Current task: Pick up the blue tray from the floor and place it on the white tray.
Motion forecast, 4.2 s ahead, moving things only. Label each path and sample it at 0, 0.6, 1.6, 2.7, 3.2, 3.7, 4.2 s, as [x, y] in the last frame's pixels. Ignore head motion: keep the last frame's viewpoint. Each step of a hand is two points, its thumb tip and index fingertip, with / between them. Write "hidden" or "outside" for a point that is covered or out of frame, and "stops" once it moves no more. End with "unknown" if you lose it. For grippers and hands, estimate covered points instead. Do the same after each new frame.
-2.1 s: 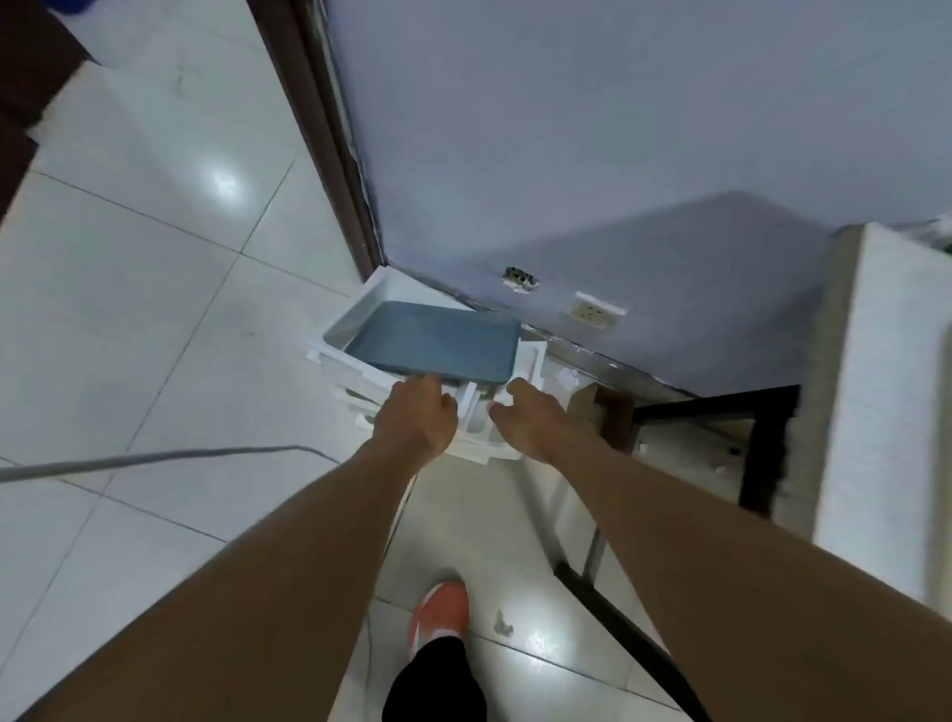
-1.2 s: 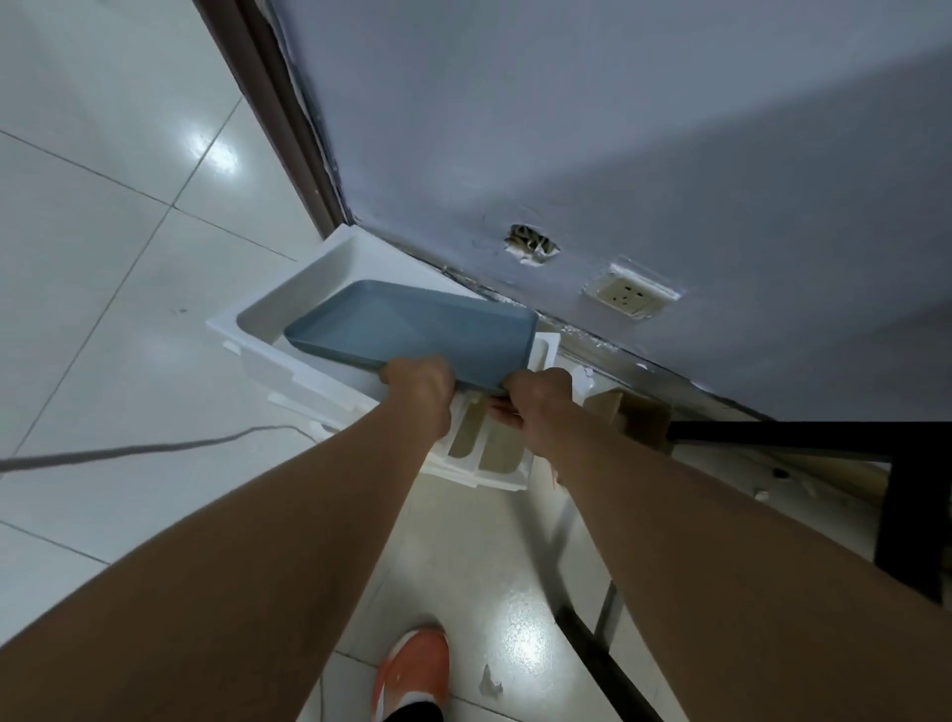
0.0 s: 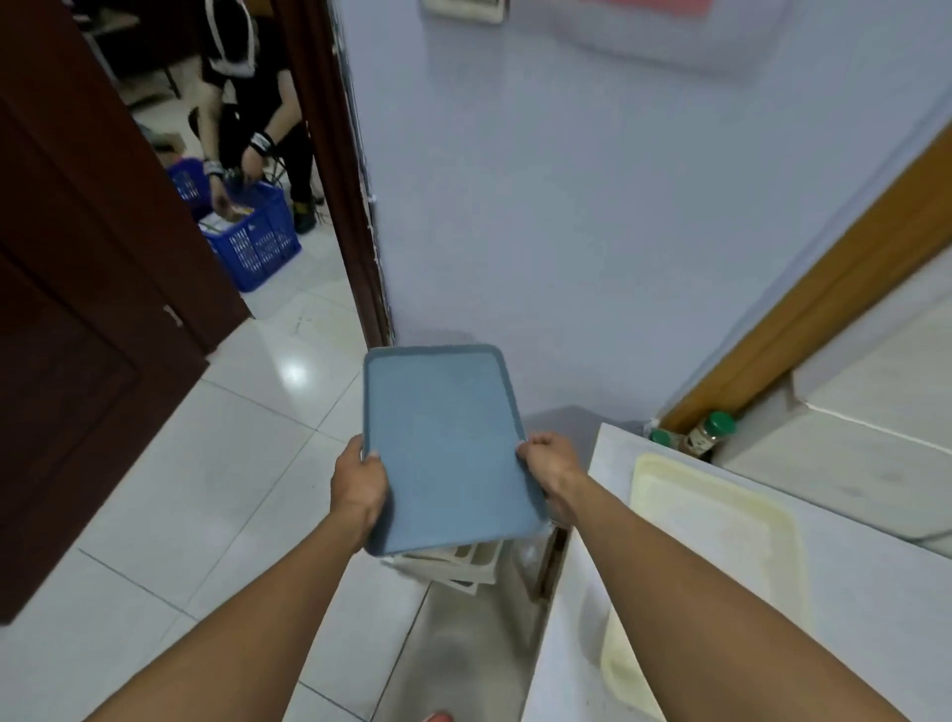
blue tray: [446, 447] [671, 552] [694, 591] [708, 604] [713, 599] [706, 596] [724, 569]
left hand: [371, 453]/[382, 437] [618, 568]/[611, 543] [696, 642]/[652, 572] [656, 598]/[643, 614] [668, 596]/[648, 610] [653, 592]/[643, 601] [600, 552]/[579, 559]
right hand: [521, 454]/[517, 456] [762, 611]/[744, 590] [780, 652]/[810, 627] [801, 696]/[814, 710] [824, 695]/[831, 711] [814, 679]/[824, 675] [721, 584]/[734, 568]

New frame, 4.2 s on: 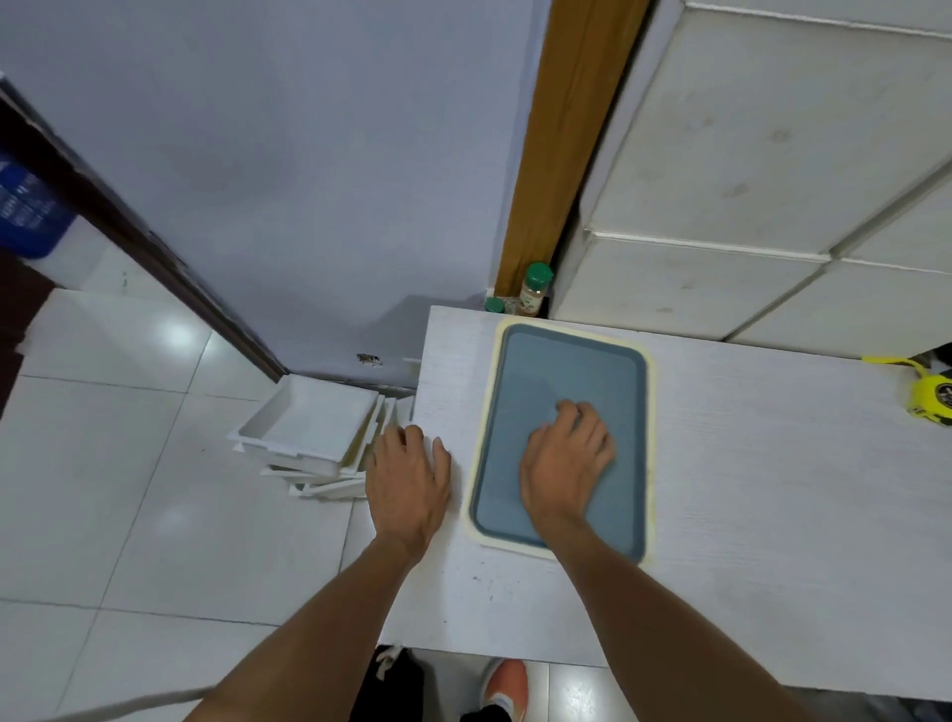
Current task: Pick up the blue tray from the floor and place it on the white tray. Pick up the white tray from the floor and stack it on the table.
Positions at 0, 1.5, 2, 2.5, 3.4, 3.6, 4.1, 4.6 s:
white plastic tray: [309, 420] [291, 413] [265, 404] [267, 381] [571, 447] [575, 438] [578, 441] [583, 439]
left hand: [429, 440]/[418, 451] [268, 428]/[267, 428] [209, 419]/[206, 431] [108, 447]/[94, 437] [458, 479]/[457, 466] [470, 467]/[468, 450] [478, 484]/[480, 469] [485, 483]/[482, 462]
right hand: [551, 433]/[563, 414] [334, 440]/[340, 443] [317, 437]/[319, 426] [360, 403]/[369, 381] [671, 488]/[665, 461] [667, 477]/[664, 455] [683, 479]/[675, 469] [679, 487]/[668, 472]

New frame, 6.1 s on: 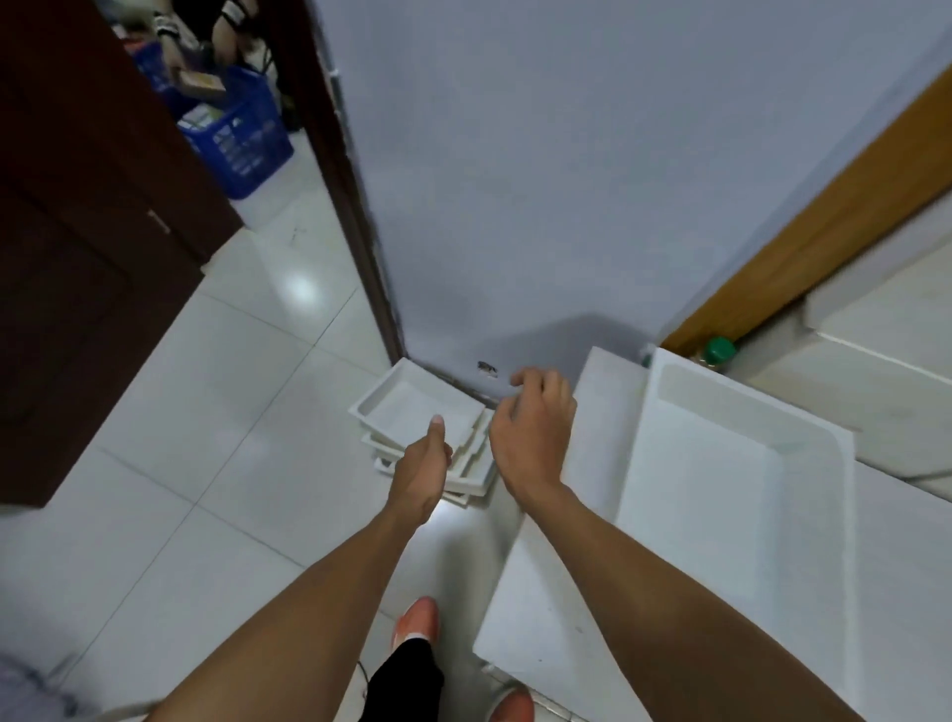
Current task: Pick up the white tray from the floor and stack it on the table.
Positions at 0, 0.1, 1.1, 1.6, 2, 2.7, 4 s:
white plastic tray: [416, 408] [416, 408] [413, 414] [430, 389] [424, 366] [692, 417] [705, 504]
left hand: [433, 414]/[460, 460] [404, 413]/[425, 454] [425, 443]/[421, 450] [401, 417]/[400, 417] [363, 410]/[367, 406] [601, 504]/[598, 469] [633, 577]/[641, 506]
right hand: [516, 399]/[514, 380] [472, 405]/[470, 393] [454, 472]/[450, 474] [488, 373]/[499, 387] [508, 348]/[511, 344] [900, 581]/[882, 521] [872, 657]/[914, 588]

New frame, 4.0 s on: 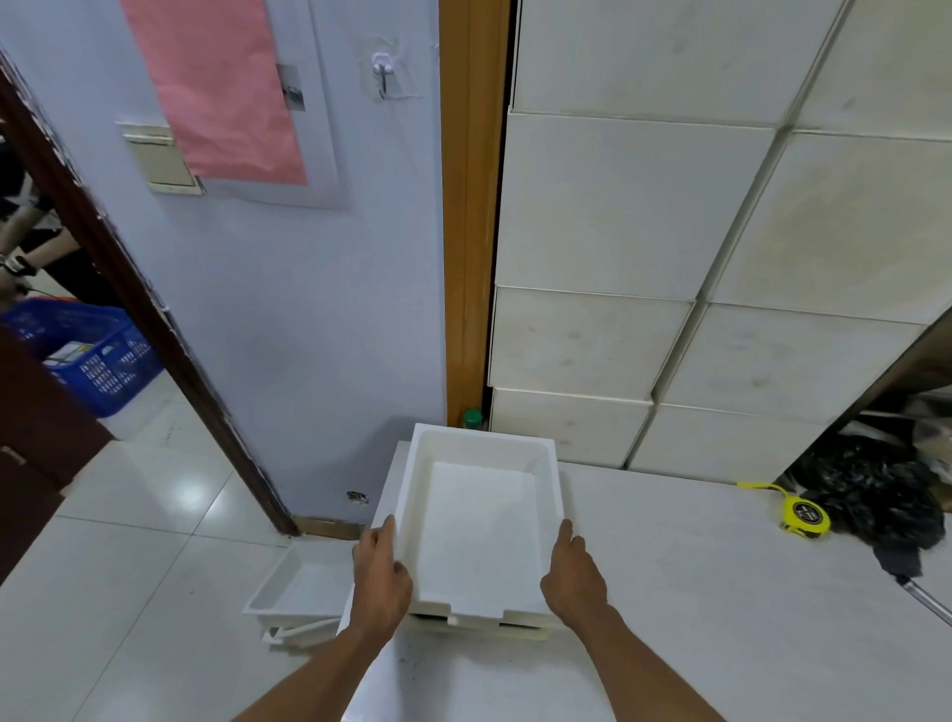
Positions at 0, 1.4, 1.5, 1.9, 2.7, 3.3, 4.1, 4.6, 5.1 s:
white plastic tray: [479, 524] [508, 520] stops
white plastic tray: [308, 584] [308, 584] [308, 584] [308, 584] [298, 579] [270, 531] [304, 445] [429, 468] [466, 495]
left hand: [388, 571]/[391, 523] [242, 530]/[250, 546] [227, 531]/[233, 547] [227, 567]/[234, 575] [314, 599]/[304, 610] [243, 573]/[240, 569] [237, 504]/[228, 473] [354, 534]/[354, 488] [388, 556]/[389, 499]
right hand: [559, 572]/[573, 519] [321, 510]/[331, 485] [294, 514]/[307, 491] [280, 564]/[290, 567] [337, 602]/[346, 600] [329, 530]/[355, 515] [399, 462]/[399, 451] [526, 517]/[521, 493] [563, 567]/[561, 549]

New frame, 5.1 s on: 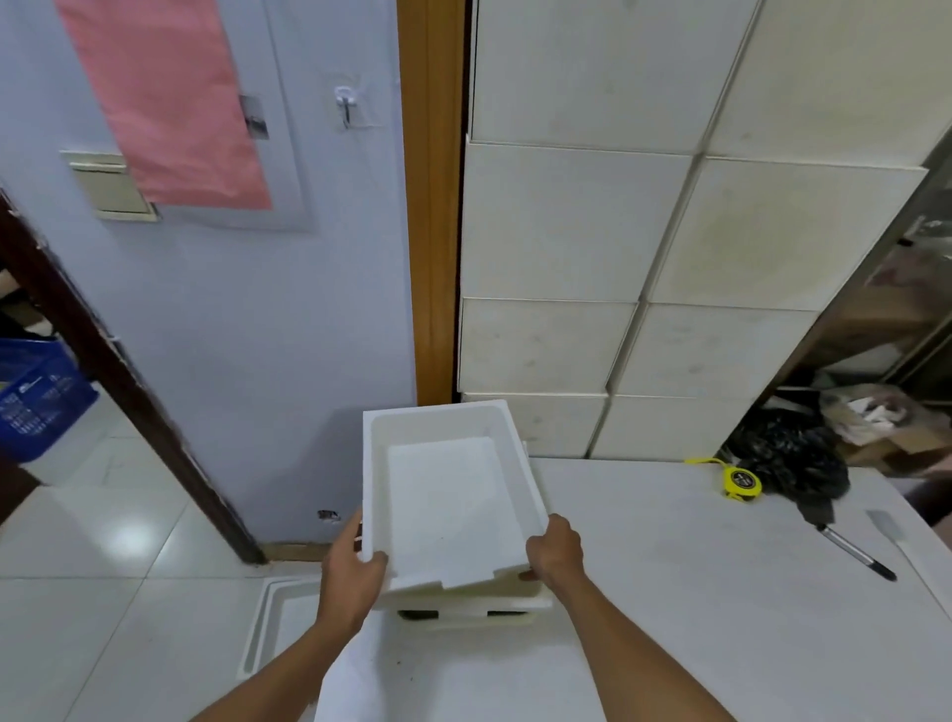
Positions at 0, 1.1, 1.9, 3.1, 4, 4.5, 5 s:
white plastic tray: [449, 496] [461, 522] [463, 501] stops
white plastic tray: [293, 625] [293, 625] [293, 625] [293, 625] [260, 612] [204, 563] [264, 471]
left hand: [381, 561]/[377, 508] [388, 564]/[377, 519] [353, 542]/[347, 524] [253, 687]/[248, 694] [233, 640]/[236, 645] [114, 587]/[110, 587] [173, 535]/[173, 505]
right hand: [543, 551]/[539, 535] [536, 565]/[541, 523] [468, 516]/[475, 494] [321, 652]/[332, 644] [309, 613]/[329, 598] [296, 524]/[291, 524] [354, 485]/[359, 477]

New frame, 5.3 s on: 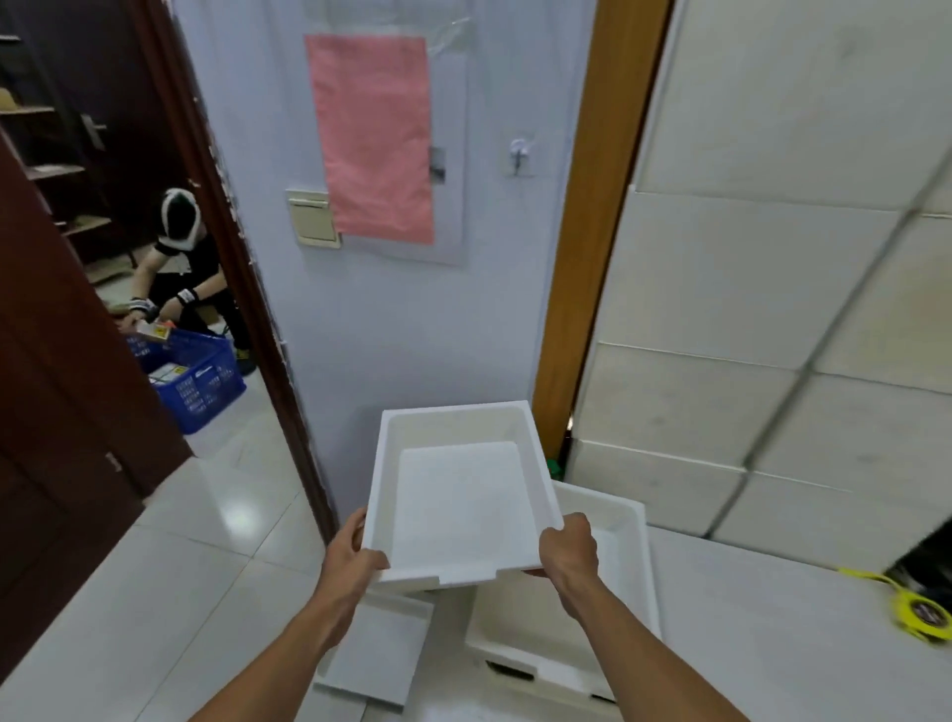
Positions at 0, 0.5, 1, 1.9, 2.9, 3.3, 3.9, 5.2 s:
white plastic tray: [460, 496] [571, 550] [575, 570] [572, 574] [563, 568] [563, 568] hidden hidden
white plastic tray: [375, 645] [375, 645] [375, 645] [375, 645] [375, 645] [375, 645] [375, 645] [346, 628]
left hand: [386, 565]/[381, 511] [484, 611]/[495, 545] [497, 604]/[497, 555] [483, 605]/[487, 571] [433, 572]/[433, 605] [325, 584]/[327, 604] [300, 675]/[305, 686] [328, 665]/[324, 665]
right hand: [552, 542]/[553, 531] [676, 633]/[676, 620] [677, 648]/[672, 638] [662, 659]/[673, 623] [574, 577]/[579, 544] [408, 539]/[405, 523] [368, 648]/[372, 645] [389, 627]/[400, 627]

